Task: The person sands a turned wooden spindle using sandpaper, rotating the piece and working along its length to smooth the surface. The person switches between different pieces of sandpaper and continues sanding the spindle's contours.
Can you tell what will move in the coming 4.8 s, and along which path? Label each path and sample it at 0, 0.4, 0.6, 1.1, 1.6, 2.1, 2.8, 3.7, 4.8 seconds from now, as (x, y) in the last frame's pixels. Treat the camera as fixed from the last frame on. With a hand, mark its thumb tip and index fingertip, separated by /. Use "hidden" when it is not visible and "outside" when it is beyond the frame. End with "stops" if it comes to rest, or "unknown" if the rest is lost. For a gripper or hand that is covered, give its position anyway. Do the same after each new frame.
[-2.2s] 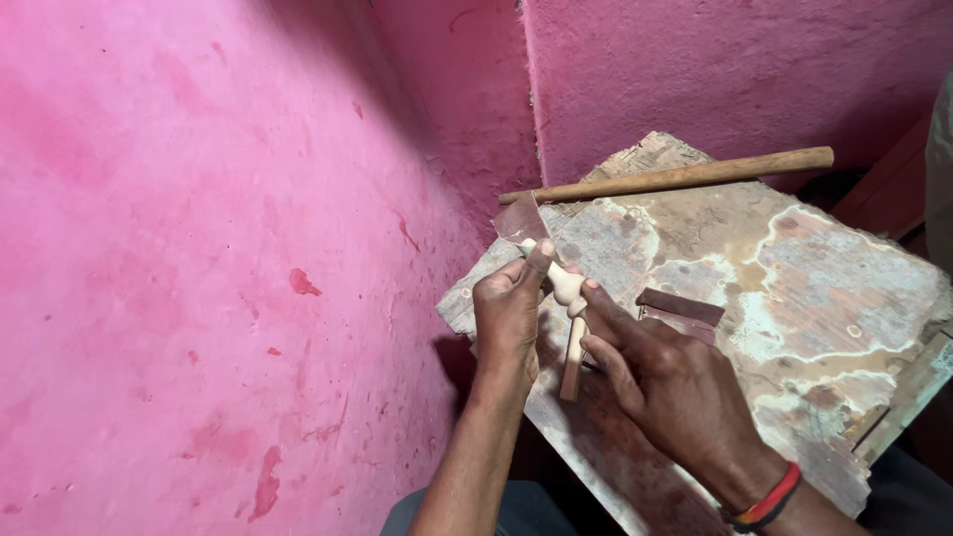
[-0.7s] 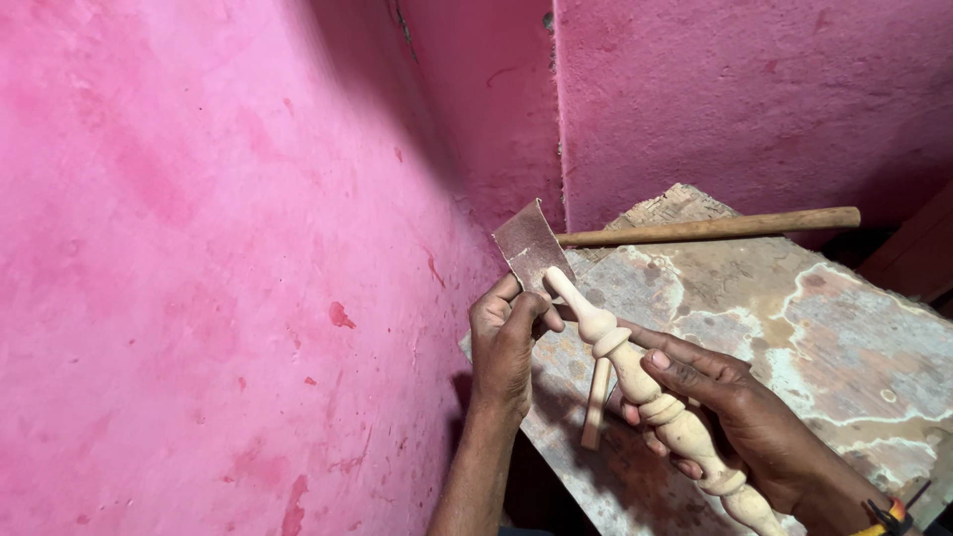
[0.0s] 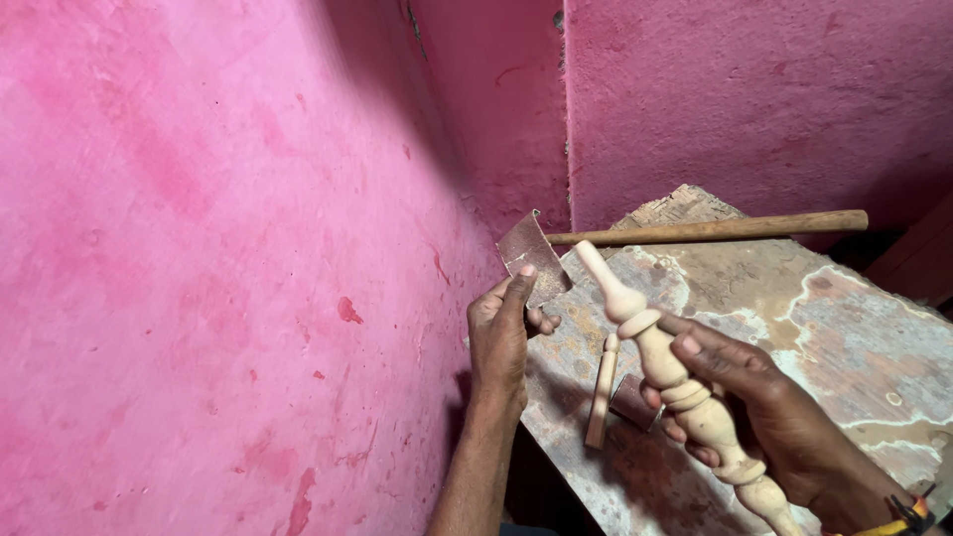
turned wooden spindle: (676, 384) (658, 400) (657, 401) (673, 404) (670, 406) (649, 362) (632, 372) (640, 373) (639, 356)
left hand: (531, 271)/(549, 281) (539, 280)/(558, 289) (526, 286)/(534, 293) (495, 292)/(527, 279) (538, 287)/(564, 268) (548, 289)/(564, 287) (547, 277)/(570, 284) (515, 273)/(546, 280) (526, 280)/(559, 255)
right hand: (685, 340)/(642, 325) (661, 365)/(630, 341) (664, 362)/(631, 345) (675, 356)/(623, 345) (672, 357)/(633, 382) (637, 387)/(644, 358) (619, 397)/(624, 355) (629, 386)/(626, 361) (650, 365)/(632, 357)

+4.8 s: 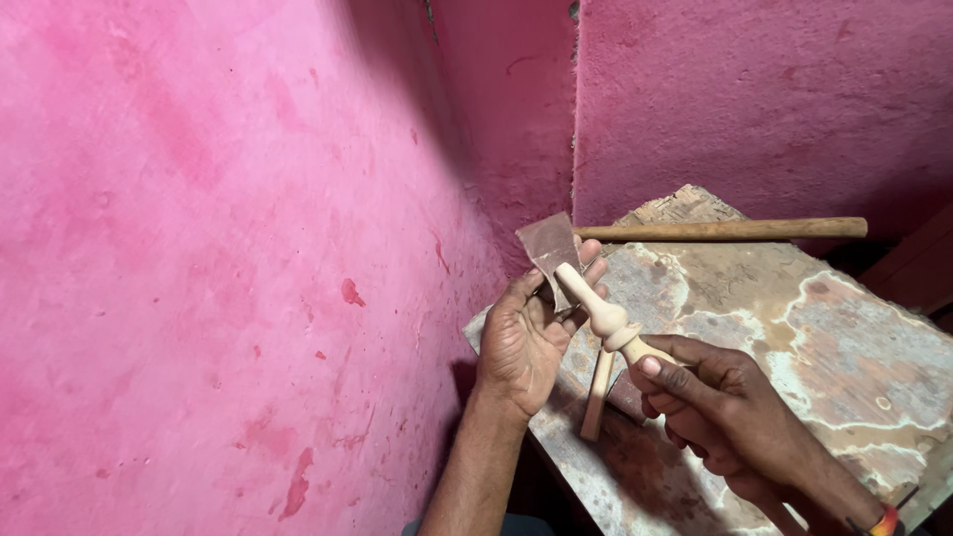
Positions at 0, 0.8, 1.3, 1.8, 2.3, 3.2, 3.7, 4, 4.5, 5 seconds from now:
turned wooden spindle: (643, 353) (660, 354) (659, 350) (656, 350) (658, 354) (631, 361) (637, 399) (629, 369) (625, 363) (628, 385)
green-backed sandpaper piece: (551, 253) (558, 253) (562, 257) (552, 269) (561, 261) (558, 269) (563, 268) (563, 271) (557, 269) (553, 255)
left hand: (536, 270)/(569, 247) (553, 266)/(578, 259) (560, 274)/(562, 253) (501, 266)/(542, 262) (530, 280)/(560, 272) (554, 270)/(578, 265) (550, 268)/(579, 267) (557, 269)/(582, 271) (549, 269)/(565, 269) (539, 259)/(565, 260)
right hand: (654, 362)/(635, 353) (659, 361)/(639, 347) (657, 356)/(640, 350) (658, 359)/(640, 361) (661, 365)/(638, 356) (635, 367)/(615, 373) (639, 375)/(621, 364) (629, 379)/(625, 360) (625, 397)/(637, 337) (627, 383)/(610, 390)

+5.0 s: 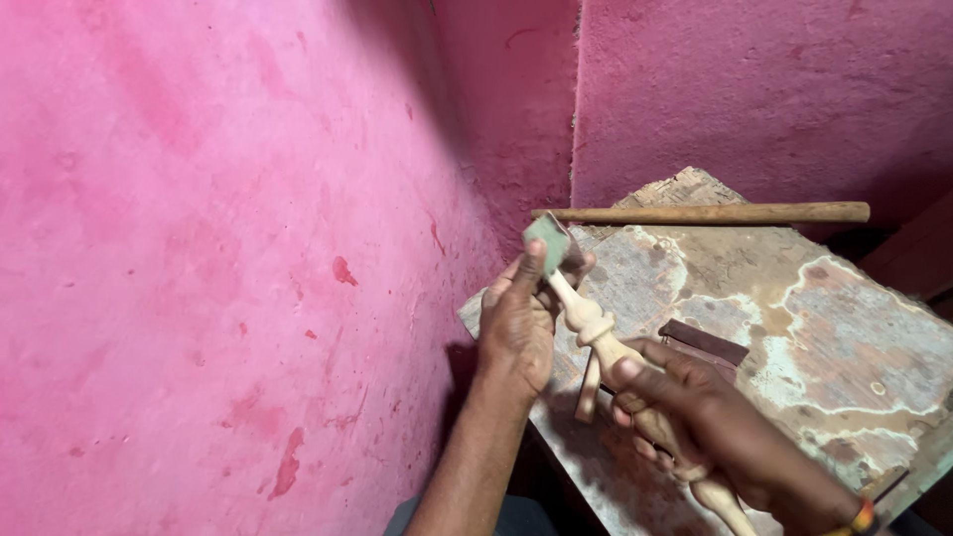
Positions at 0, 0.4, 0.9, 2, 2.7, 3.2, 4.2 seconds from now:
turned wooden spindle: (625, 372) (626, 359) (617, 355) (641, 347) (633, 347) (631, 353) (659, 386)
green-backed sandpaper piece: (551, 241) (571, 251) (563, 253) (566, 252) (567, 248) (568, 253) (576, 245)
left hand: (536, 244)/(563, 246) (549, 249)/(582, 252) (547, 249)/(576, 254) (546, 249)/(570, 248) (550, 248)/(579, 250) (554, 253)/(577, 254) (553, 245)/(583, 241)
right hand: (625, 370)/(606, 377) (625, 366)/(615, 348) (622, 367)/(610, 355) (626, 366)/(630, 332) (618, 363)/(620, 322) (616, 365)/(626, 329) (655, 330)/(609, 365)

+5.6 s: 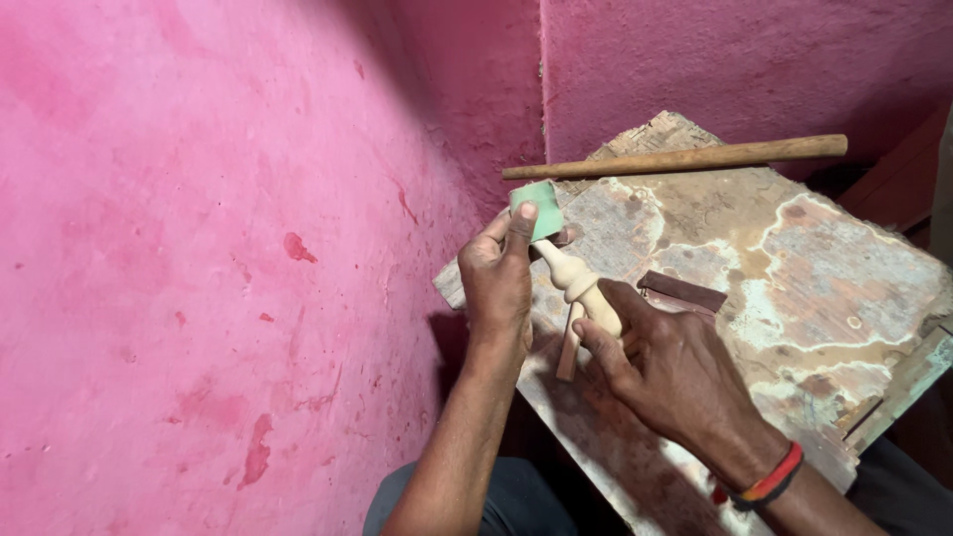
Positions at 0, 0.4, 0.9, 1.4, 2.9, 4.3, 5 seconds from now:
turned wooden spindle: (602, 313) (615, 358) (621, 358) (618, 358) (577, 326) (614, 333) (599, 357)
green-backed sandpaper piece: (538, 211) (532, 211) (528, 212) (524, 220) (537, 233) (528, 212) (515, 224)
left hand: (524, 200)/(545, 203) (514, 207)/(543, 216) (504, 217)/(544, 218) (502, 216)/(541, 214) (521, 223)/(543, 232) (493, 214)/(538, 203) (491, 224)/(532, 232)
right hand: (571, 319)/(572, 293) (603, 312)/(571, 313) (598, 311)/(573, 338) (596, 308)/(559, 346) (557, 332)/(568, 322) (623, 299)/(612, 336) (609, 315)/(551, 352)

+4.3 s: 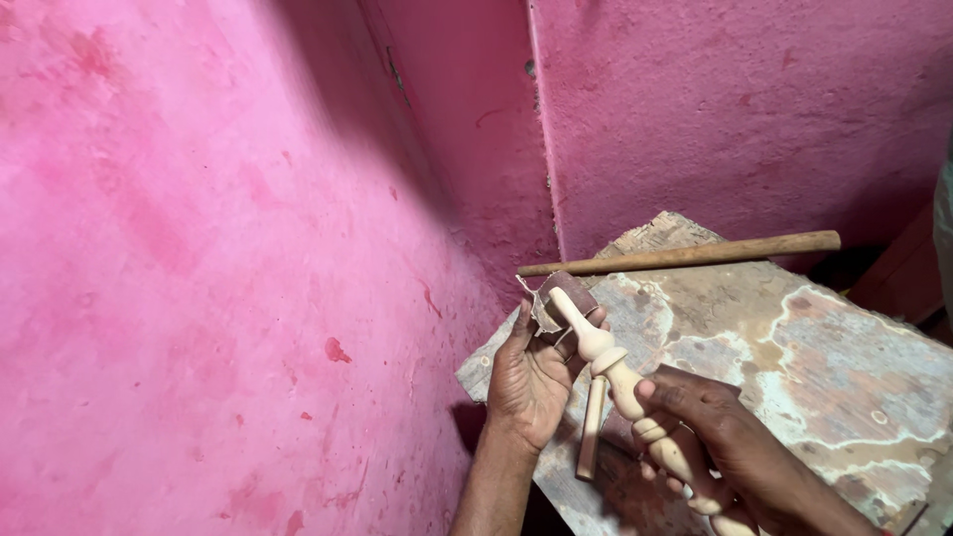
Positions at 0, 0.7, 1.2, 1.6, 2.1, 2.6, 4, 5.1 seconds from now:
turned wooden spindle: (640, 414) (628, 440) (627, 451) (617, 435) (626, 428) (627, 439) (651, 462) (672, 456)
green-backed sandpaper piece: (552, 301) (542, 314) (546, 314) (561, 314) (559, 317) (565, 320) (550, 315) (570, 309)
left hand: (521, 304)/(561, 292) (521, 316)/(557, 320) (519, 313)/(558, 326) (543, 307)/(577, 321) (543, 309)/(574, 319) (552, 314)/(581, 325) (517, 319)/(568, 343) (543, 318)/(583, 318)
right hand: (646, 381)/(638, 417) (634, 398)/(582, 434) (640, 402)/(588, 432) (605, 444)/(589, 441) (599, 443)/(603, 451) (595, 459)/(590, 436) (641, 401)/(590, 433) (657, 393)/(607, 442)

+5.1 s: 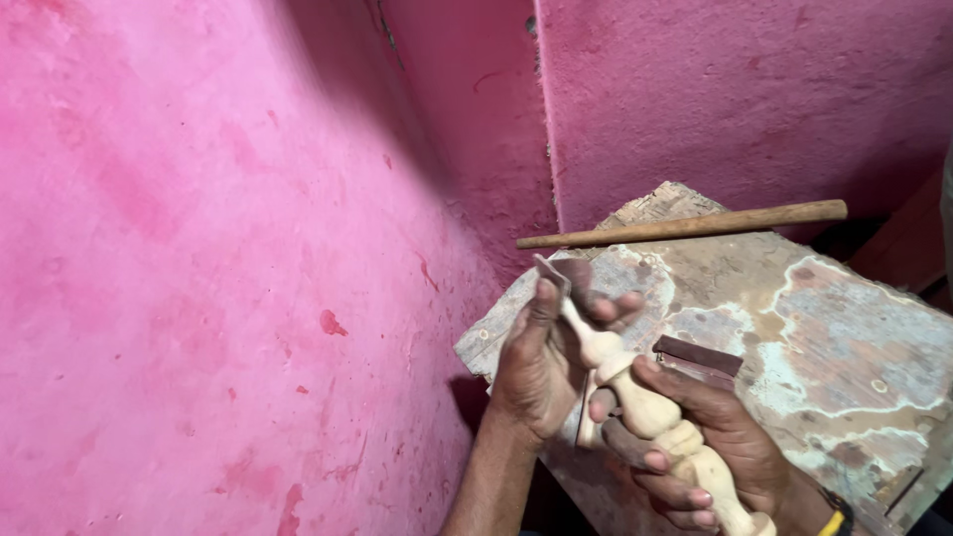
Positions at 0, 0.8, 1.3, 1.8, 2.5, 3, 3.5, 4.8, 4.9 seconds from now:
turned wooden spindle: (663, 426) (629, 383) (636, 431) (640, 429) (679, 360) (676, 351) (589, 398) (615, 375) (616, 369)
green-backed sandpaper piece: (561, 278) (558, 290) (545, 288) (537, 282) (552, 317) (604, 383) (565, 369) stops
left hand: (533, 288)/(574, 288) (541, 282)/(578, 292) (525, 284)/(566, 299) (519, 282)/(560, 292) (561, 314)/(559, 315) (603, 362)/(579, 343) (509, 288)/(535, 337) (519, 283)/(545, 305) (498, 280)/(536, 304)
right hand: (649, 363)/(597, 412) (604, 392)/(599, 429) (603, 384)/(588, 414) (609, 379)/(588, 415) (652, 357)/(644, 384) (651, 351)/(637, 364) (596, 428)/(605, 402) (623, 415)/(618, 390) (619, 404)/(612, 378)

